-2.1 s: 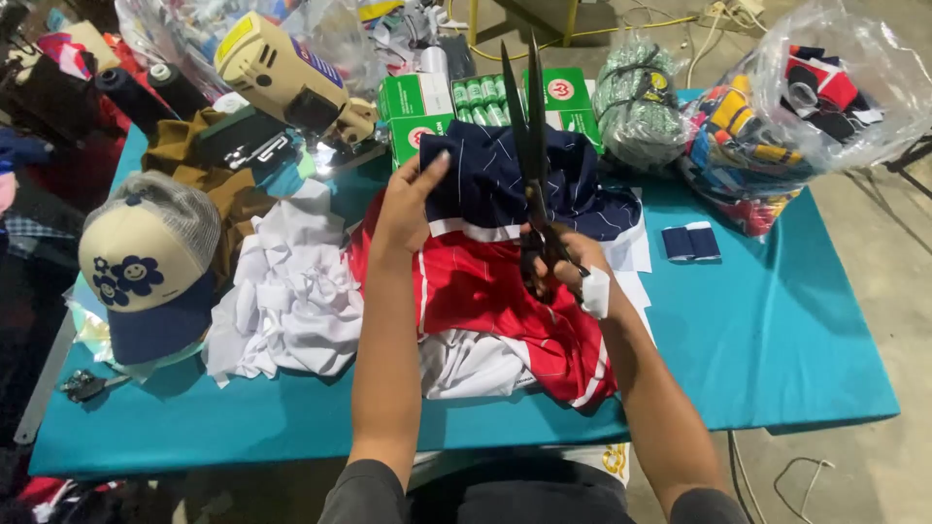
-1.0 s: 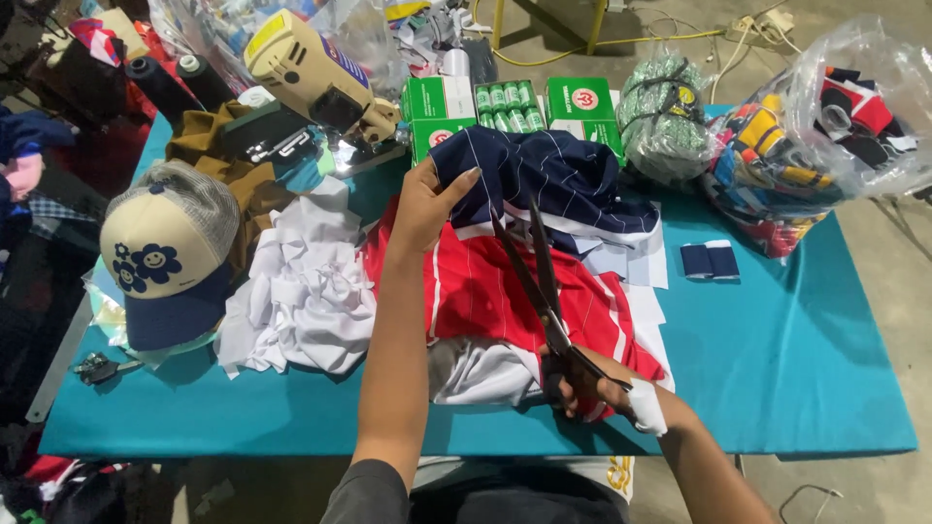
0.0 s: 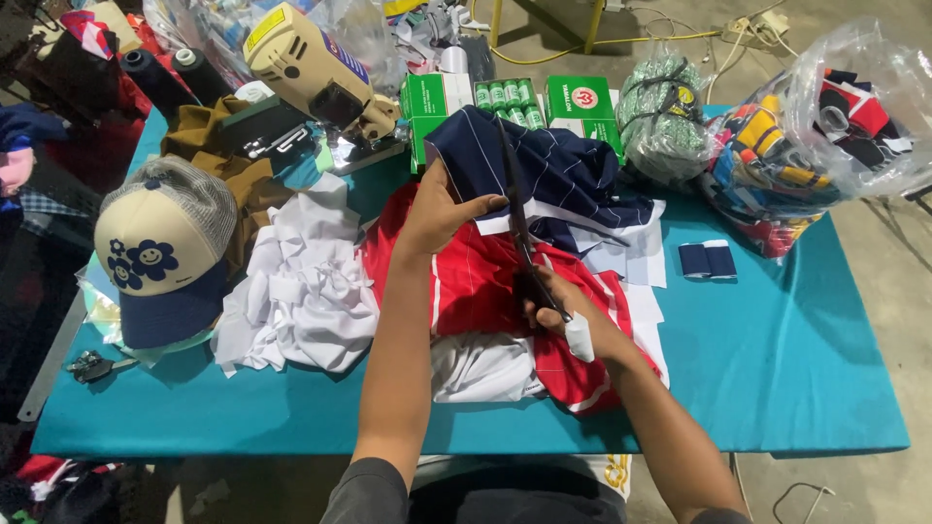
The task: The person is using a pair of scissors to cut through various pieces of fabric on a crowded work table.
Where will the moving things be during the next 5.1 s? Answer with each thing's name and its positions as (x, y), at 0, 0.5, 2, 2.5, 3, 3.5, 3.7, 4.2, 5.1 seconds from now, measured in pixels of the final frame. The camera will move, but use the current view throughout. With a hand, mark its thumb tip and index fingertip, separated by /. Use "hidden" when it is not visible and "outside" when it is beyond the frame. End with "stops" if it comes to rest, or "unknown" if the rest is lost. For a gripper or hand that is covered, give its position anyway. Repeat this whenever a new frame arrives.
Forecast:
large black scissors: (523, 247) (527, 245) (527, 250) (527, 250) (526, 249) (577, 231) (596, 220) (586, 228) (594, 226)
navy pinstriped fabric: (536, 172) (537, 173) (535, 175) (535, 175) (533, 175) (517, 169) (533, 184) (527, 188) (516, 166)
left hand: (497, 203)/(481, 149) (501, 215)/(490, 151) (496, 224)/(481, 150) (495, 224)/(482, 150) (490, 221)/(479, 150) (458, 185)/(437, 153) (504, 190)/(503, 182) (456, 161)/(462, 162) (490, 162)/(492, 148)
right hand: (532, 318)/(521, 288) (535, 324)/(520, 284) (524, 314)/(526, 282) (523, 315)/(524, 283) (526, 317)/(524, 281) (588, 278)/(572, 277) (603, 271)/(589, 272) (578, 285)/(571, 276) (589, 285)/(575, 261)

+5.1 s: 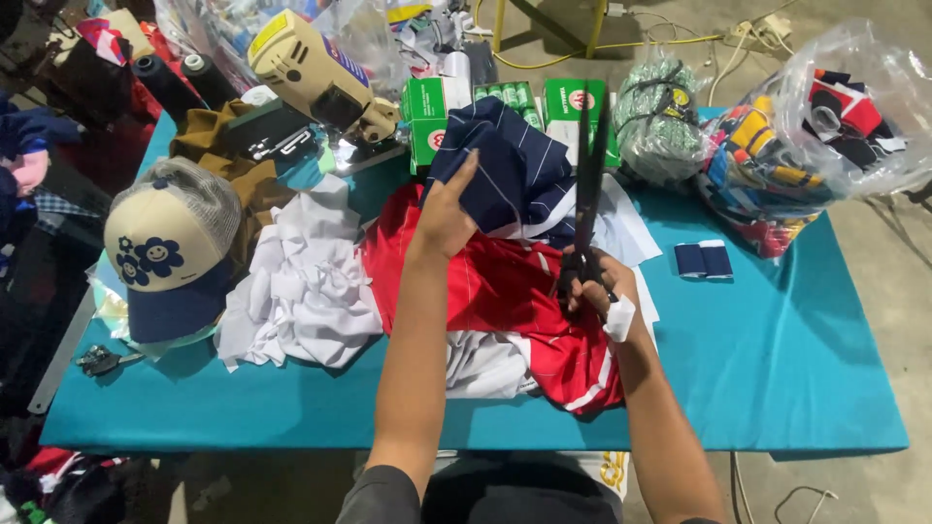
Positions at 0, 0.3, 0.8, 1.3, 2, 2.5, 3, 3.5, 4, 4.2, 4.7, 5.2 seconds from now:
large black scissors: (584, 226) (553, 228) (555, 225) (550, 230) (556, 231) (554, 237) (526, 252) (532, 256) (533, 256) (537, 252) (534, 249) (543, 246)
navy pinstriped fabric: (507, 167) (492, 164) (464, 198) (464, 198) (489, 183) (501, 185) (494, 178) (504, 175) (506, 174) (502, 182) (503, 172) (509, 183)
pile of white fabric scraps: (301, 282) (301, 282) (296, 277) (319, 333) (312, 341) stops
left hand: (483, 163)/(484, 150) (462, 174)/(463, 164) (353, 271)/(336, 237) (386, 319)/(376, 315) (454, 125)/(458, 168) (450, 151)/(465, 159) (428, 133)/(430, 190) (479, 166)/(472, 152) (476, 158)/(475, 147) (490, 167)/(489, 156) (480, 161)/(483, 153) (497, 190)/(494, 187)
right hand: (578, 283)/(566, 261) (556, 302)/(544, 267) (553, 295)/(548, 275) (550, 295)/(547, 278) (555, 290)/(554, 287) (556, 304)/(545, 279) (572, 333)/(541, 301) (564, 327)/(542, 292) (564, 328)/(540, 291) (564, 326)/(537, 288) (561, 326)/(532, 291) (559, 318)/(538, 280)

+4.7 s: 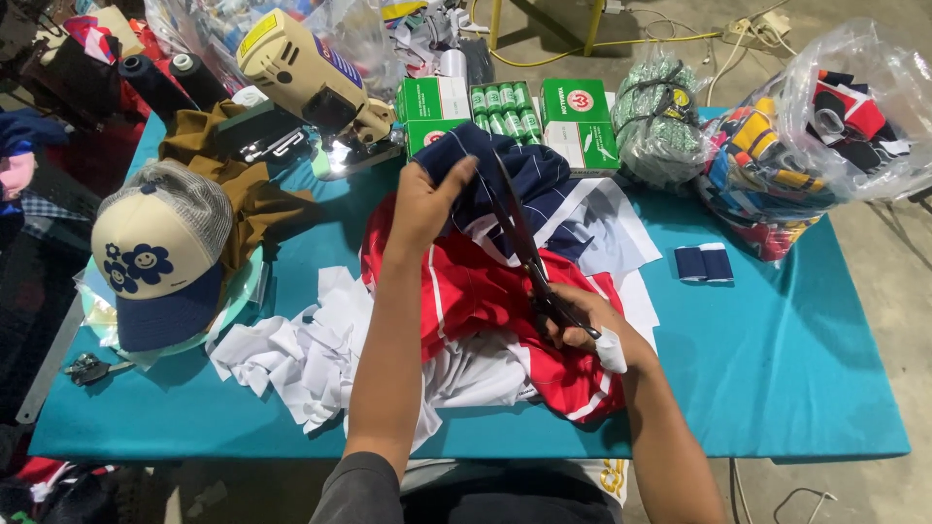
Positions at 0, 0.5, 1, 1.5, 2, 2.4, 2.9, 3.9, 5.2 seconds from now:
large black scissors: (530, 258) (539, 254) (541, 249) (538, 247) (535, 246) (535, 246) (531, 253) (564, 240) (556, 235)
navy pinstriped fabric: (498, 178) (504, 187) (504, 188) (502, 188) (501, 187) (502, 188) (501, 188) (502, 196) (497, 191)
left hand: (474, 168)/(477, 159) (491, 196)/(489, 193) (515, 213)/(517, 189) (497, 215)/(500, 191) (493, 215)/(494, 190) (493, 213)/(493, 189) (484, 211)/(482, 188) (481, 173)/(487, 173) (451, 152)/(464, 159)
right hand: (557, 338)/(528, 300) (556, 329)/(533, 288) (545, 324)/(535, 285) (537, 321)/(534, 280) (532, 317)/(532, 286) (530, 315)/(528, 288) (541, 324)/(530, 300) (566, 286)/(564, 272) (568, 299)/(553, 276)

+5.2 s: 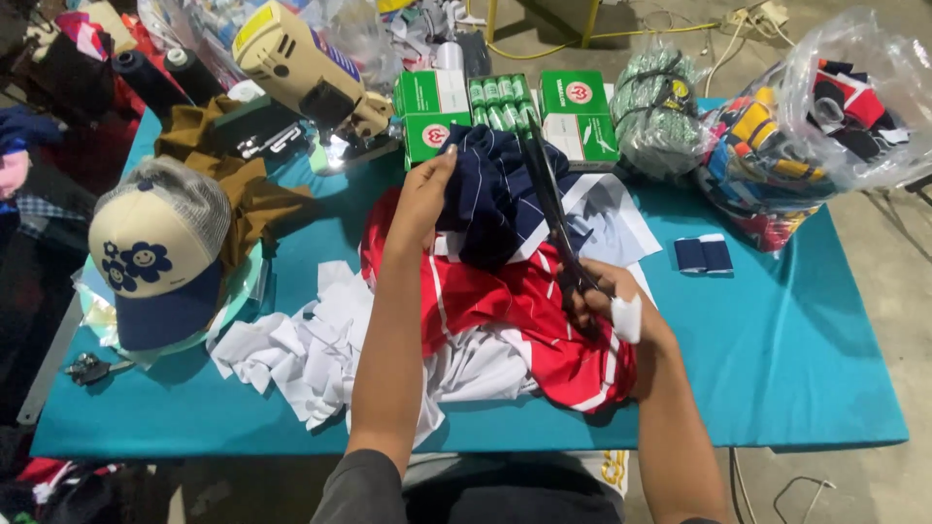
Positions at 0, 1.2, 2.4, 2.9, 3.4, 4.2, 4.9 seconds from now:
large black scissors: (559, 233) (532, 264) (541, 242) stops
left hand: (455, 150)/(468, 157) (479, 156)/(456, 140) (506, 222)/(481, 137) (494, 217)/(473, 140) (499, 218)/(477, 136) (510, 231)/(481, 137) (504, 224)/(478, 136)
right hand: (572, 296)/(557, 273) (574, 330)/(534, 307) (562, 321)/(540, 301) (551, 320)/(537, 306) (545, 314)/(535, 314) (533, 311)/(531, 308) (531, 306)/(532, 307)

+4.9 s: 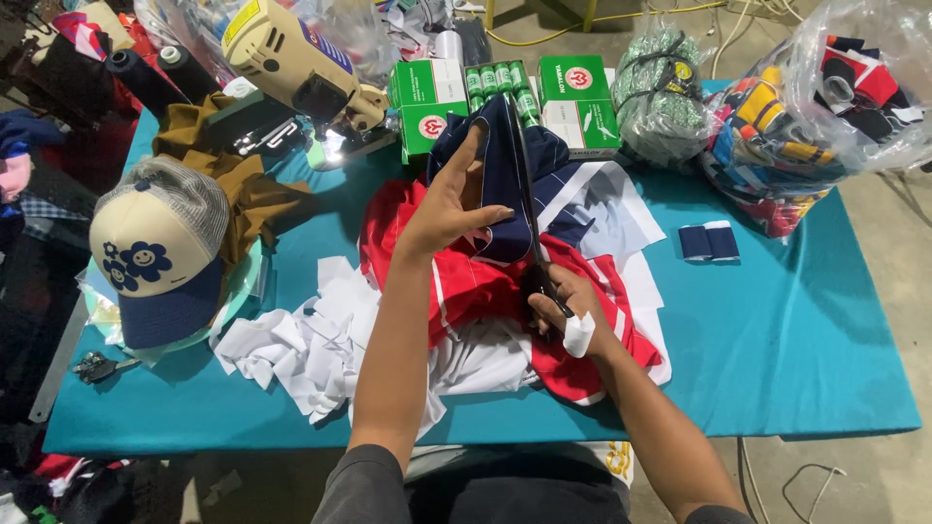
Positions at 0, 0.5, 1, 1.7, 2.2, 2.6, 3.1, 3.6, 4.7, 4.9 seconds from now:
large black scissors: (534, 233) (557, 231) (588, 221) (566, 220) (563, 221) (562, 220) (549, 246) (533, 271) (535, 233) (535, 228)
navy pinstriped fabric: (510, 175) (501, 176) (497, 184) (494, 178) (494, 184) (490, 179) (486, 179) (489, 174) (505, 176) (506, 175)
left hand: (500, 212)/(470, 121) (427, 154)/(426, 129) (523, 209)/(492, 241) (473, 154)/(474, 174) (473, 177)/(469, 176) (466, 162)/(457, 196) (418, 132)/(434, 165) (406, 131)/(427, 165) (471, 157)/(497, 163) (476, 156)/(502, 165)
right hand: (528, 294)/(530, 295) (585, 278)/(556, 281) (622, 259)/(585, 273) (572, 264)/(563, 277) (571, 265)/(559, 281) (572, 269)/(560, 279) (616, 318)/(557, 316) (594, 329)/(552, 325) (545, 315)/(533, 290) (543, 310)/(534, 292)

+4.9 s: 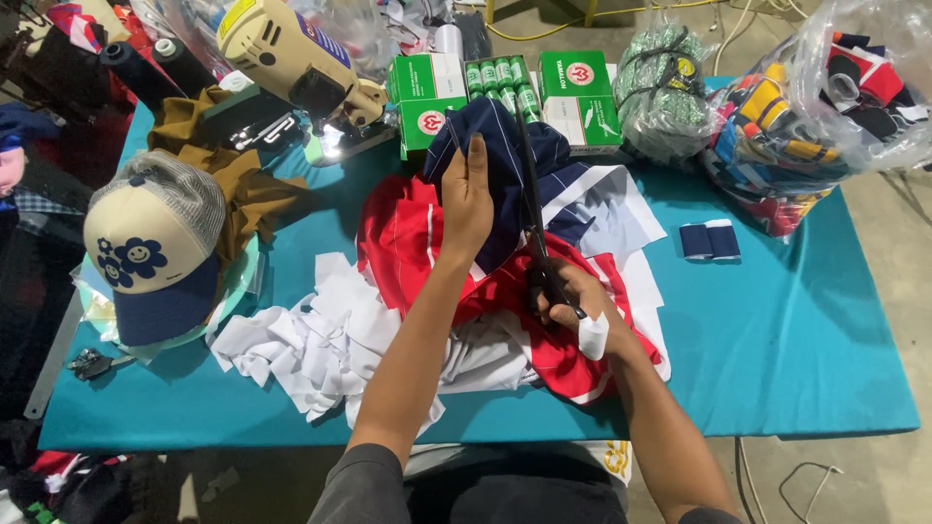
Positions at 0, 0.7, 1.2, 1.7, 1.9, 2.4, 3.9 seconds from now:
large black scissors: (534, 229) (532, 230) (530, 231) (530, 232) (530, 232) (534, 246) (536, 263)
left hand: (475, 155)/(501, 165) (469, 153)/(496, 164) (470, 157)/(497, 167) (471, 158)/(497, 167) (471, 158)/(497, 168) (407, 152)/(436, 155) (473, 153)/(470, 153)
right hand: (542, 312)/(533, 293) (528, 307)/(536, 299) (526, 303)/(537, 299) (527, 300)/(537, 300) (527, 299)/(535, 297) (560, 291)/(547, 297) (588, 314)/(552, 314)

